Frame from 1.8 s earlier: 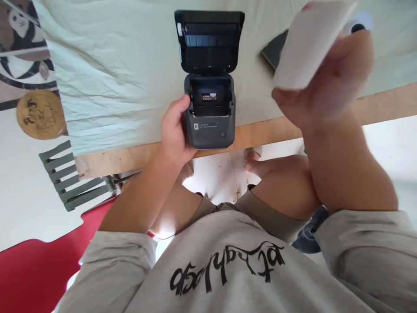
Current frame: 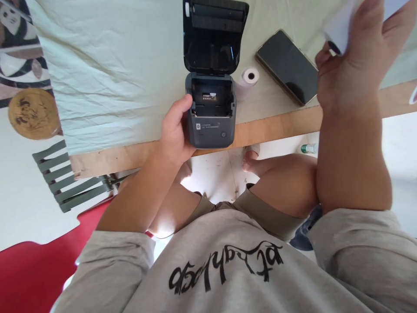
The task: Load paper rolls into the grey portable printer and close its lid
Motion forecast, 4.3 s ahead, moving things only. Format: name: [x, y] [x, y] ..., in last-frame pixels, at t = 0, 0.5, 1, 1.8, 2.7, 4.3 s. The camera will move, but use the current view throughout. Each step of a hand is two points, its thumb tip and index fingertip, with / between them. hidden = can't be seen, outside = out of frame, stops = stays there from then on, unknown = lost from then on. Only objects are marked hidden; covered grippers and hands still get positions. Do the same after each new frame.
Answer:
grey portable printer: [210, 100] [215, 107] [217, 99] [219, 99] [218, 113] [219, 96]
thin paper roll with wide black core: [349, 26] [225, 84] [214, 104] [221, 124] [218, 142] [219, 116]
left hand: [186, 93]/[206, 99] [200, 95]/[210, 96] [200, 96]/[210, 100] [225, 125]/[202, 76] [216, 117]/[214, 102] [200, 98]/[209, 90]
right hand: [369, 1]/outside [222, 103]/[235, 80] [226, 99]/[222, 103] [266, 66]/[266, 23] [229, 125]/[217, 111] [264, 74]/[253, 77]

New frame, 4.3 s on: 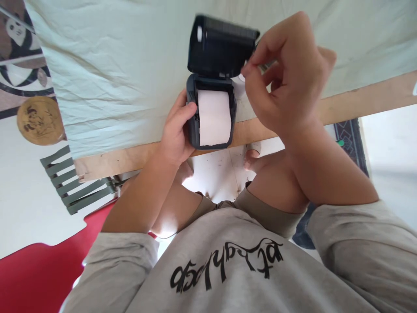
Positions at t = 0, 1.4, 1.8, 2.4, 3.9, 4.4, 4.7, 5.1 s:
grey portable printer: [213, 96] [217, 102] [216, 98] [206, 98] [214, 102] [214, 114] [213, 101] [218, 98]
thin paper roll with wide black core: [214, 116] [356, 34] [343, 47] stops
thick paper roll with small core: [239, 84] [239, 84] [239, 84] [242, 69] [261, 95] [218, 99] [214, 110] [218, 120]
left hand: [195, 98]/[204, 90] [202, 104]/[209, 98] [197, 101]/[205, 92] [186, 102]/[196, 99] [200, 103]/[205, 97] [200, 103]/[205, 96] [199, 101]/[205, 96] [219, 123]/[201, 81]
right hand: [256, 71]/[246, 75] [335, 57]/[358, 33] [346, 54]/outside [245, 75]/[260, 27] [250, 114]/[274, 69] [221, 108]/[219, 93] [223, 121]/[226, 119] [244, 100]/[241, 95]

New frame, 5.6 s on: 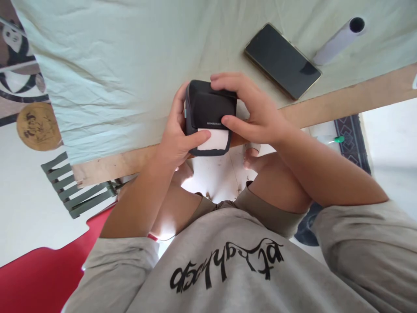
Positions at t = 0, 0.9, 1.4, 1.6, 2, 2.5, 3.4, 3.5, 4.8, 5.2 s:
grey portable printer: [211, 116] [211, 118] [207, 115] [208, 116] [211, 104] [213, 107] [204, 101] [204, 101] [209, 103] [207, 111]
thin paper roll with wide black core: [339, 43] [339, 43] [339, 43] [339, 43] [339, 43] [339, 43] [339, 43] [339, 43] [374, 0] [213, 97]
thick paper roll with small core: [214, 140] [210, 143] [207, 136] [207, 137] [212, 118] [215, 124] [274, 64] [267, 69] [248, 75] [248, 75]
left hand: [215, 133]/[197, 87] [198, 107]/[206, 105] [180, 96]/[199, 103] [185, 99]/[198, 103] [197, 108]/[204, 102] [201, 107]/[207, 100] [181, 103]/[196, 103] [181, 104]/[196, 102] [191, 106]/[201, 105] [189, 105]/[199, 100]
right hand: [221, 127]/[211, 91] [216, 130]/[210, 86] [218, 129]/[211, 87] [217, 130]/[212, 87] [250, 67]/[268, 77] [219, 118]/[215, 107] [249, 77]/[261, 75] [246, 81]/[257, 76] [318, 47]/[301, 27] [218, 108]/[218, 102]

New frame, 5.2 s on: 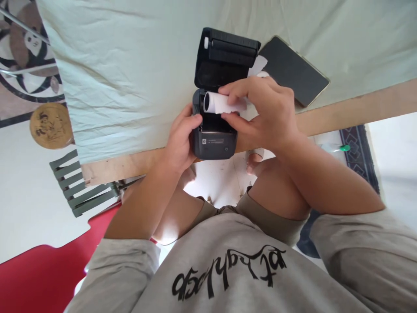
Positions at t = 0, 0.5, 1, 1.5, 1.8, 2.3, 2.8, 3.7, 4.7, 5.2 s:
grey portable printer: [217, 116] [216, 104] [220, 115] [217, 122] [217, 124] [216, 125] [216, 117] [211, 114] [215, 111] [218, 108]
thin paper roll with wide black core: [224, 103] [215, 126] [221, 134] [218, 151] [217, 154] [216, 153] [219, 145] [212, 131] [272, 119] [332, 72]
left hand: [200, 110]/[209, 105] [215, 125]/[210, 107] [216, 143]/[203, 93] [214, 124]/[209, 108] [216, 125]/[211, 112] [211, 124]/[212, 110] [181, 99]/[208, 106] [192, 107]/[207, 110] [198, 108]/[206, 114] [198, 104]/[211, 112]
right hand: [227, 113]/[228, 108] [219, 143]/[228, 142] [246, 112]/[243, 98] [228, 139]/[224, 96] [224, 143]/[220, 93] [224, 140]/[221, 94] [226, 131]/[228, 79] [241, 105]/[247, 88] [275, 137]/[277, 97] unknown

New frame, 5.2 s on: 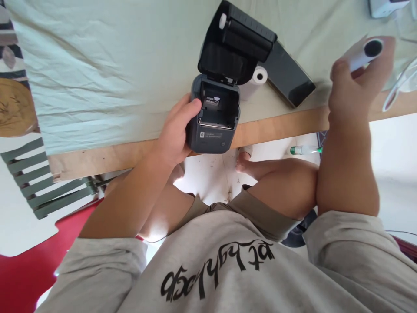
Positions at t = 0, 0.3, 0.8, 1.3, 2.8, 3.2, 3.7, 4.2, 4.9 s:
thin paper roll with wide black core: [324, 76] [336, 67] [342, 69] stops
thick paper roll with small core: [256, 78] [256, 78] [248, 85] [272, 67] hidden [225, 98] [214, 102] [215, 108] [218, 121]
left hand: [198, 93]/[209, 103] [198, 94]/[211, 101] [195, 95]/[210, 100] [197, 95]/[210, 102] [195, 96]/[206, 104] [198, 96]/[206, 103] [198, 96]/[209, 100] [200, 97]/[211, 101] [216, 129]/[207, 87]

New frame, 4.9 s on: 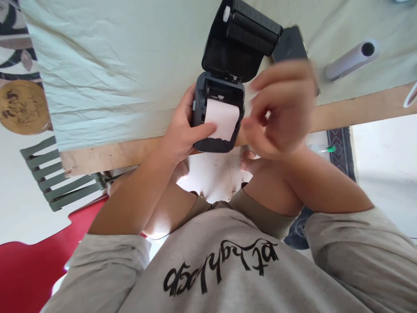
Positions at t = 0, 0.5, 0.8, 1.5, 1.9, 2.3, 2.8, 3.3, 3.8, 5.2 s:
grey portable printer: [222, 97] [221, 103] [220, 109] [219, 113] [219, 115] [219, 115] [217, 110] [218, 110] [221, 97] [217, 94]
thick paper roll with small core: [222, 118] [222, 120] [223, 132] [218, 141] [217, 141] [218, 141] [216, 130] [216, 130] [221, 114] [262, 71]
black smartphone: [292, 49] [292, 49] [292, 49] [292, 49] [288, 58] [286, 57] [296, 64] stops
left hand: [219, 126]/[210, 83] [221, 128]/[202, 73] [218, 123]/[203, 75] [215, 120]/[213, 98] [215, 116]/[214, 100] [215, 117]/[215, 102] [191, 89]/[214, 94] [189, 85]/[212, 93] [201, 90]/[217, 93] [195, 88]/[210, 92]
right hand: [242, 122]/[244, 110] [242, 105]/[239, 84] [233, 117]/[230, 91] [249, 95]/[232, 79] [276, 83]/[302, 48] [273, 86]/[306, 38] [223, 130]/[215, 97] [226, 124]/[219, 88] [271, 70]/[275, 84] [249, 86]/[257, 71]

